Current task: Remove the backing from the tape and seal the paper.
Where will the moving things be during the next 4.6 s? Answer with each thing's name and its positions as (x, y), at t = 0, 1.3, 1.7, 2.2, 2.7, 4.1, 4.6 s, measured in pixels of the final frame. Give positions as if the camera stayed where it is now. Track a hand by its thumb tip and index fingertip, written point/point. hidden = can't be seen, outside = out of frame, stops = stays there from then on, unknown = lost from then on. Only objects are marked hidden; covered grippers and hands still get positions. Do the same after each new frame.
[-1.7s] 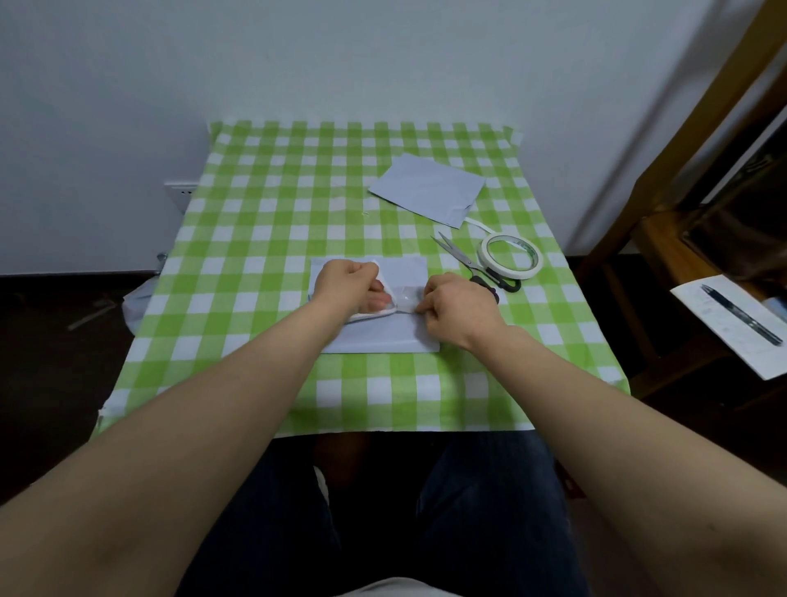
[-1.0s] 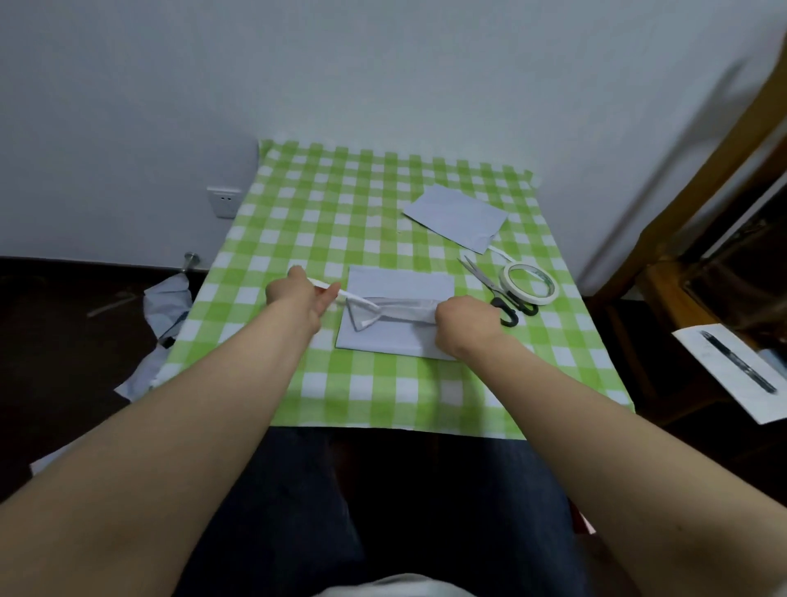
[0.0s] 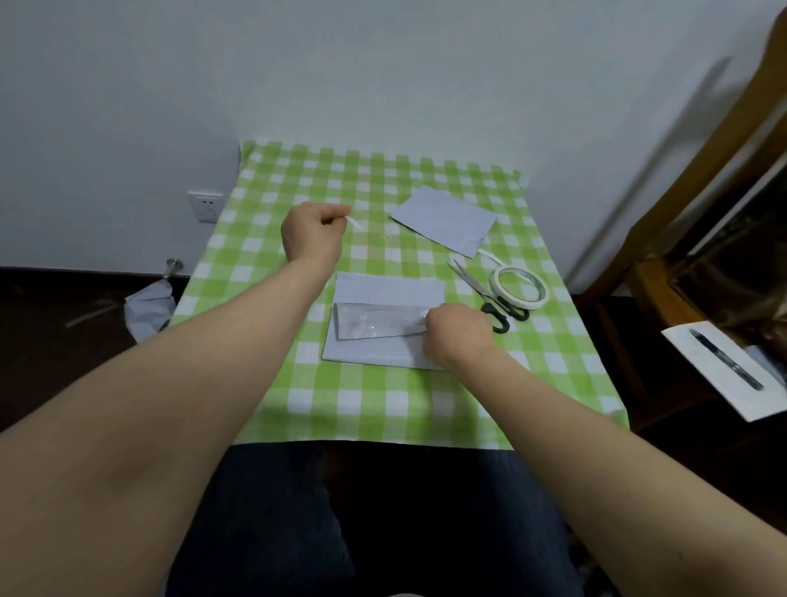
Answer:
long white tape backing strip: (350, 222) (416, 258) (416, 258) (434, 240) (424, 237) stops
left hand: (338, 218)/(344, 207) (411, 325)/(418, 329) (416, 318)/(417, 310) (411, 293)/(413, 296) (413, 282)/(416, 282) (398, 319)/(385, 286) (400, 315)/(386, 280)
right hand: (443, 329)/(433, 324) (477, 317)/(467, 322) (425, 291)/(428, 272) (482, 252)/(473, 250) (448, 300)/(446, 288) (439, 287)/(436, 291) (443, 287)/(440, 295)

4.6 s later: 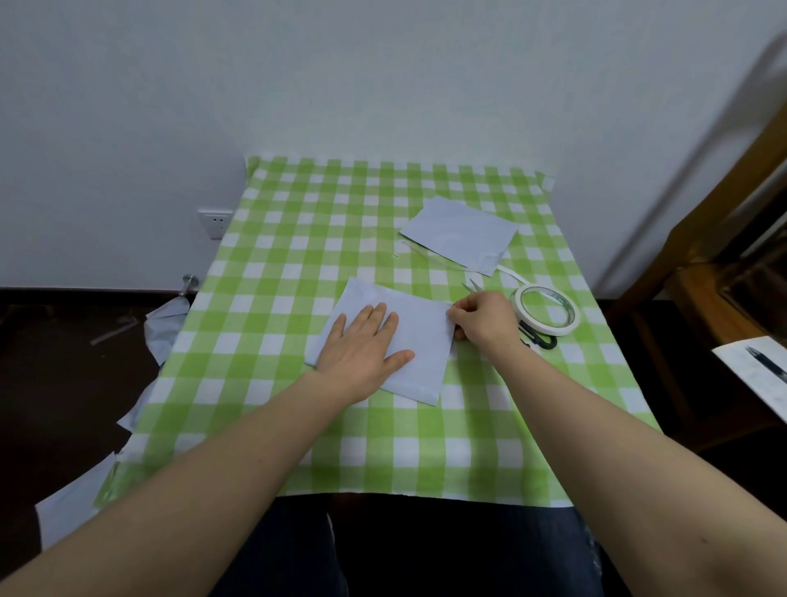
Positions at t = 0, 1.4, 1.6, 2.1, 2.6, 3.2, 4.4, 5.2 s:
white folded paper envelope: (385, 338) (384, 340) (384, 339) (388, 340) (383, 338) (387, 338) (384, 338) (384, 317)
left hand: (408, 348)/(392, 307) (403, 322)/(405, 293) (404, 323)/(405, 294) (389, 315)/(368, 282) (386, 316)/(368, 281) (393, 322)/(365, 279) (402, 326)/(383, 284) (409, 359)/(396, 288)
right hand: (456, 312)/(452, 321) (417, 314)/(418, 295) (412, 322)/(417, 303) (431, 320)/(438, 305) (407, 320)/(415, 301) (418, 318)/(426, 299) (408, 319)/(413, 298) (440, 330)/(439, 326)

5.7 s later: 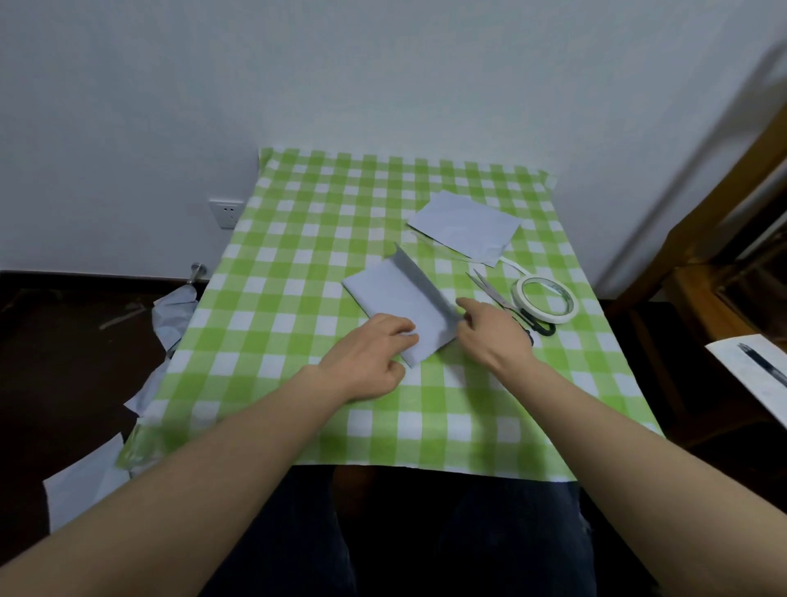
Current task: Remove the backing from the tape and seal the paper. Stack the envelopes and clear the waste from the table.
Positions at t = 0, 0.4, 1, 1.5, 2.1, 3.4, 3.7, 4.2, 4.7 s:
white folded paper envelope: (402, 304) (412, 296) (403, 301) (404, 301) (403, 302) (423, 321) (427, 259) (412, 215) (394, 228)
white paper envelope with a creased corner: (465, 225) (465, 225) (465, 225) (465, 225) (465, 225) (465, 225) (465, 225) (470, 231) (486, 158)
left hand: (399, 359)/(416, 331) (406, 348)/(427, 317) (436, 362)/(450, 339) (439, 337)/(448, 338) (448, 332)/(451, 324) (385, 314)/(376, 302) (402, 251)/(399, 254) (401, 212)/(397, 211) (383, 228)/(384, 215)
right hand: (469, 322)/(462, 306) (469, 323)/(463, 328) (491, 356)/(447, 336) (475, 334)/(440, 308) (457, 296)/(444, 283) (451, 305)/(457, 300) (456, 240)/(451, 240) (489, 227)/(506, 212) (520, 144)/(519, 139)

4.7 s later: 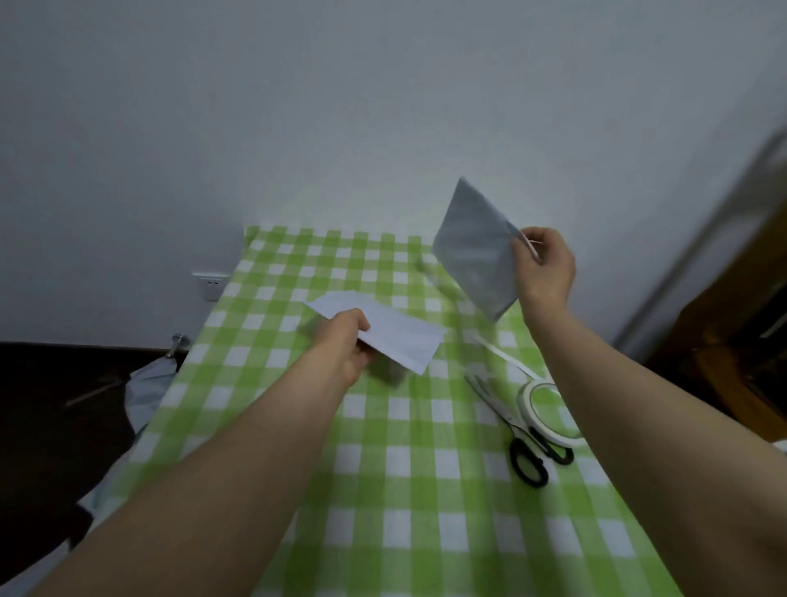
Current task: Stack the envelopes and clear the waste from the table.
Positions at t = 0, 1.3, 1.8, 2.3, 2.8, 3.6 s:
white folded paper envelope: (379, 327) (324, 334) (319, 345) stops
white paper envelope with a creased corner: (481, 250) (327, 315) stops
long white tape backing strip: (440, 293) hidden (489, 351) (568, 308) (763, 526) outside
short white tape backing strip: (508, 357) hidden (497, 348) (560, 298) (786, 482) hidden
left hand: (365, 332)/(368, 314) (324, 321)/(310, 331) (441, 359)/(434, 326) (478, 374)/(478, 349) (698, 489)/(709, 466) outside
right hand: (518, 240)/(517, 234) (465, 319)/(459, 323) (511, 362)/(512, 372) (567, 308)/(568, 308) (786, 512)/(779, 522) outside

